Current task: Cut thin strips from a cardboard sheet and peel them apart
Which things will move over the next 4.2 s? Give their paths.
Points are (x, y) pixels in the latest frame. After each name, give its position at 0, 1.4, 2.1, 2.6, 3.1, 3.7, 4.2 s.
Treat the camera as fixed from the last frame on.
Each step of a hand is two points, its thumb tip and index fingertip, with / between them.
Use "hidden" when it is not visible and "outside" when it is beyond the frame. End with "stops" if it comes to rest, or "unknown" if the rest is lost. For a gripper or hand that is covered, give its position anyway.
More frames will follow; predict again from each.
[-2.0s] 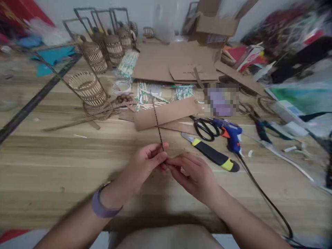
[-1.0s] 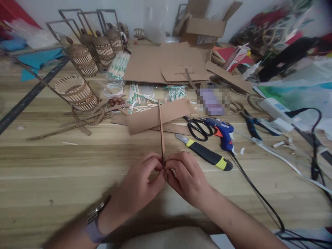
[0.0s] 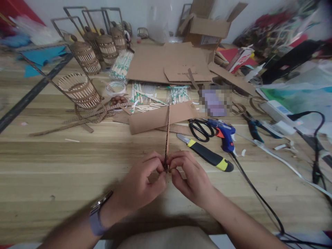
thin cardboard strip: (168, 136) (160, 138) (162, 137) (135, 142) (179, 124) (161, 134) (151, 128)
left hand: (163, 172)/(162, 179) (165, 168)/(168, 175) (163, 166)/(164, 172) (81, 122)/(87, 144) (177, 172)/(175, 171) (171, 161)/(164, 168) (167, 158)/(160, 163)
right hand: (173, 168)/(171, 173) (173, 165)/(170, 168) (174, 165)/(170, 159) (181, 148)/(176, 144) (179, 146)/(165, 156) (173, 153)/(163, 154) (168, 167)/(165, 169)

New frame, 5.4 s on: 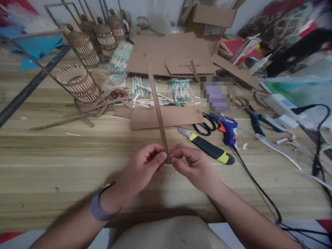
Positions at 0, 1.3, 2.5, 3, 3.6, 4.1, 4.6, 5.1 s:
thin cardboard strip: (158, 112) (178, 124) (179, 120) (179, 119) (167, 133) (165, 129) (166, 129) (162, 125)
left hand: (169, 152)/(164, 159) (160, 162)/(163, 168) (159, 163)/(162, 168) (162, 162)/(165, 166) (166, 167)/(165, 173) (166, 158)/(165, 168) (168, 161)/(165, 171) (167, 160)/(164, 167)

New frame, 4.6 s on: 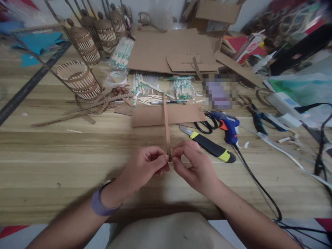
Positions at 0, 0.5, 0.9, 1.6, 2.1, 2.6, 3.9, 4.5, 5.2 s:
thin cardboard strip: (167, 126) (163, 123) (156, 120) (167, 101) (161, 129) (163, 130) (174, 127) (170, 124) (172, 124)
left hand: (169, 158)/(166, 168) (168, 158)/(165, 165) (166, 155)/(166, 162) (166, 157)/(167, 165) (165, 162)/(166, 170) (167, 163)/(162, 171) (164, 156)/(170, 161) (166, 156)/(173, 151) (164, 155)/(172, 152)

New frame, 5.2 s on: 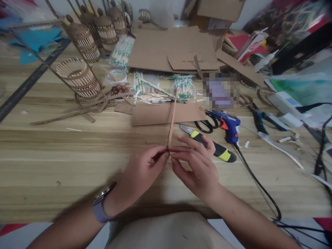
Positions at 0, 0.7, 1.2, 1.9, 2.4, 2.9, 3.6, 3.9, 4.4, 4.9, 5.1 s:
thin cardboard strip: (172, 123) (170, 124) (170, 126) (171, 126) (171, 127) (173, 129) (172, 130) (172, 130) (174, 131) stops
left hand: (164, 154)/(173, 152) (162, 153)/(171, 153) (163, 154)/(170, 154) (162, 153)/(171, 153) (162, 152)/(171, 156) (164, 154)/(170, 157) (161, 154)/(162, 161) (165, 154)/(167, 155) (163, 151)/(170, 152) (166, 150)/(171, 149) (164, 149)/(170, 152)
right hand: (175, 155)/(173, 161) (173, 157)/(172, 164) (179, 156)/(178, 160) (181, 158)/(178, 162) (171, 158)/(169, 159) (178, 153)/(178, 155) (173, 158)/(172, 164) (177, 154)/(178, 158) (173, 157)/(171, 162) (174, 156)/(174, 160) (170, 156)/(170, 159)

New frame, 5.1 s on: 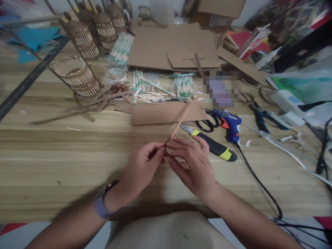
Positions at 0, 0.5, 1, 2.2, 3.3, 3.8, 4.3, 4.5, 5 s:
thin cardboard strip: (175, 131) (175, 132) (177, 133) (174, 134) (174, 135) (172, 137) stops

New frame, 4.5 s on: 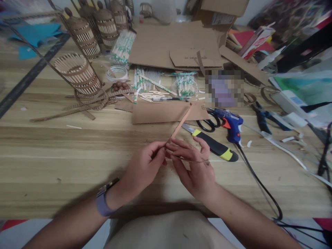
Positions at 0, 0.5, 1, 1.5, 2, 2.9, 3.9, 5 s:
thin cardboard strip: (172, 138) (173, 138) (171, 140) (170, 141) (169, 143) (171, 145) (170, 146) (173, 149)
left hand: (165, 148)/(173, 150) (168, 148)/(175, 149) (164, 150)/(169, 156) (168, 148)/(176, 148) (165, 149)/(172, 153) (167, 151)/(175, 155) (169, 149)/(176, 153) (170, 150)/(179, 151)

